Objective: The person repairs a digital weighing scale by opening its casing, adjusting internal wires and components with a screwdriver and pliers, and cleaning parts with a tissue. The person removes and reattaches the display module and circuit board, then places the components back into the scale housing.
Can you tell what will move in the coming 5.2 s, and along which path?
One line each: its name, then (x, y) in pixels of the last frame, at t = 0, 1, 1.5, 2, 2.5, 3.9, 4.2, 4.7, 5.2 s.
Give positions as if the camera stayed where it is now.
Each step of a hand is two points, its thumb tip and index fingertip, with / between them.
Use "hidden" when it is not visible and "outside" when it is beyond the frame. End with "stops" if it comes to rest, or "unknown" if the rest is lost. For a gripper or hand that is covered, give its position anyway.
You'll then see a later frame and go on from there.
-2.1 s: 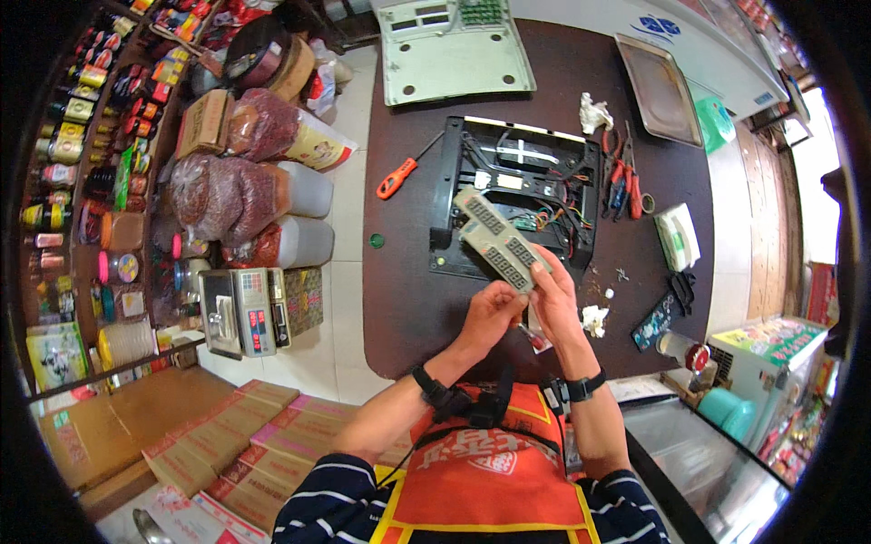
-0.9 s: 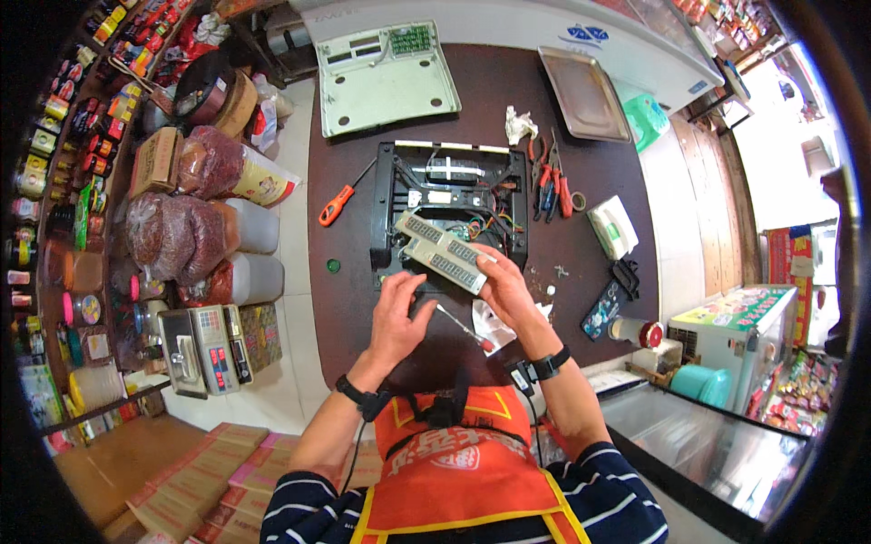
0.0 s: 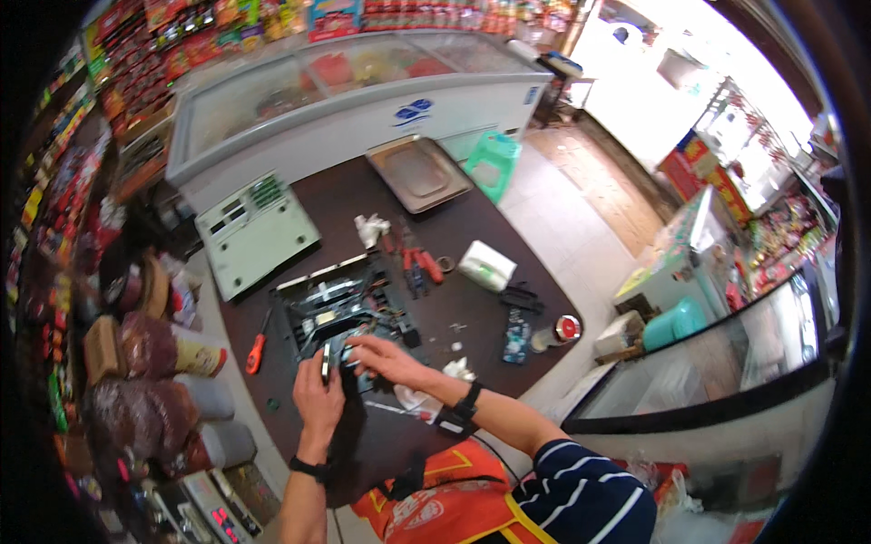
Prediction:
green circuit board with digit displays: (331, 360) (319, 401) (308, 403) stops
left hand: (336, 368)/(326, 349) (310, 400)/(309, 398) (309, 410)/(298, 402) (303, 404)/(299, 398) (301, 399)/(295, 392) (290, 406)/(283, 398) (299, 415)/(285, 405) (294, 414)/(286, 405) (291, 412)/(283, 403)
right hand: (355, 350)/(346, 344) (355, 391)/(349, 384) (342, 382)/(335, 378) (345, 380)/(339, 382) (350, 379)/(343, 377) (341, 386)/(335, 384) (338, 391)/(330, 392) (342, 387)/(334, 388) (338, 389)/(335, 386)

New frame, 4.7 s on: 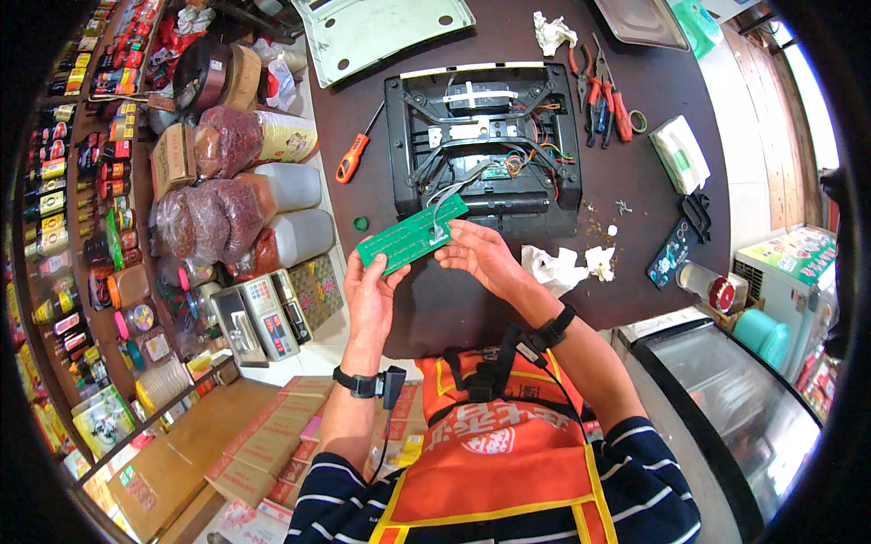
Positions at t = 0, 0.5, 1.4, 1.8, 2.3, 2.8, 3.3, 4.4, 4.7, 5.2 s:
green circuit board with digit displays: (412, 235) (408, 237) (408, 235) (411, 229) (415, 239) (441, 260) (452, 272) (473, 277) (467, 267) (482, 271)
left hand: (379, 253)/(372, 236) (377, 249)/(370, 232) (375, 241)/(377, 227) (377, 241)/(371, 224) (408, 262)/(382, 235) (472, 314)/(461, 292) (421, 257)/(405, 235) (443, 264)/(433, 248) (436, 262)/(428, 250) (454, 284)/(442, 265)
right hand: (454, 230)/(442, 227) (448, 234)/(446, 229) (450, 228)/(447, 222) (456, 240)/(449, 224) (445, 249)/(442, 227) (439, 251)/(428, 231) (449, 264)/(434, 234) (467, 230)/(462, 240) (495, 277)/(495, 252) (507, 291)/(506, 257)

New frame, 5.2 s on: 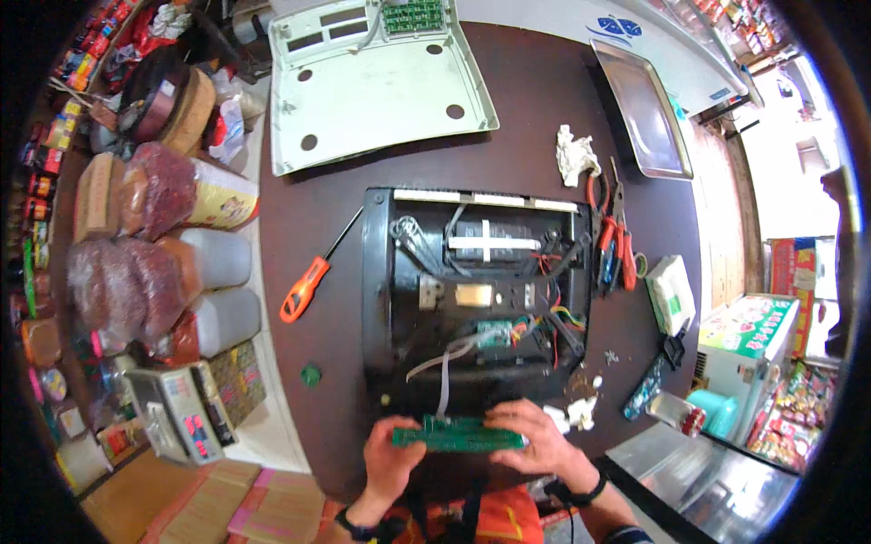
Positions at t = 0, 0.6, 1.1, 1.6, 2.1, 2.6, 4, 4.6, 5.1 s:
green circuit board with digit displays: (459, 435) (466, 434) (471, 442) (456, 446) (452, 419) (444, 399) (425, 378) (437, 380) (435, 376)
left hand: (424, 445)/(409, 423) (428, 455)/(418, 430) (437, 460)/(424, 434) (412, 458)/(404, 436) (407, 425)/(403, 409) (403, 409)/(394, 388) (378, 377)/(360, 364) (390, 384)/(371, 373) (379, 380)/(371, 370)
right hand: (489, 457)/(490, 423) (494, 452)/(494, 412) (499, 464)/(497, 424) (484, 460)/(479, 420) (480, 433)/(483, 407) (481, 412)/(490, 397) (477, 386)/(493, 368) (484, 384)/(497, 370) (488, 381)/(501, 369)

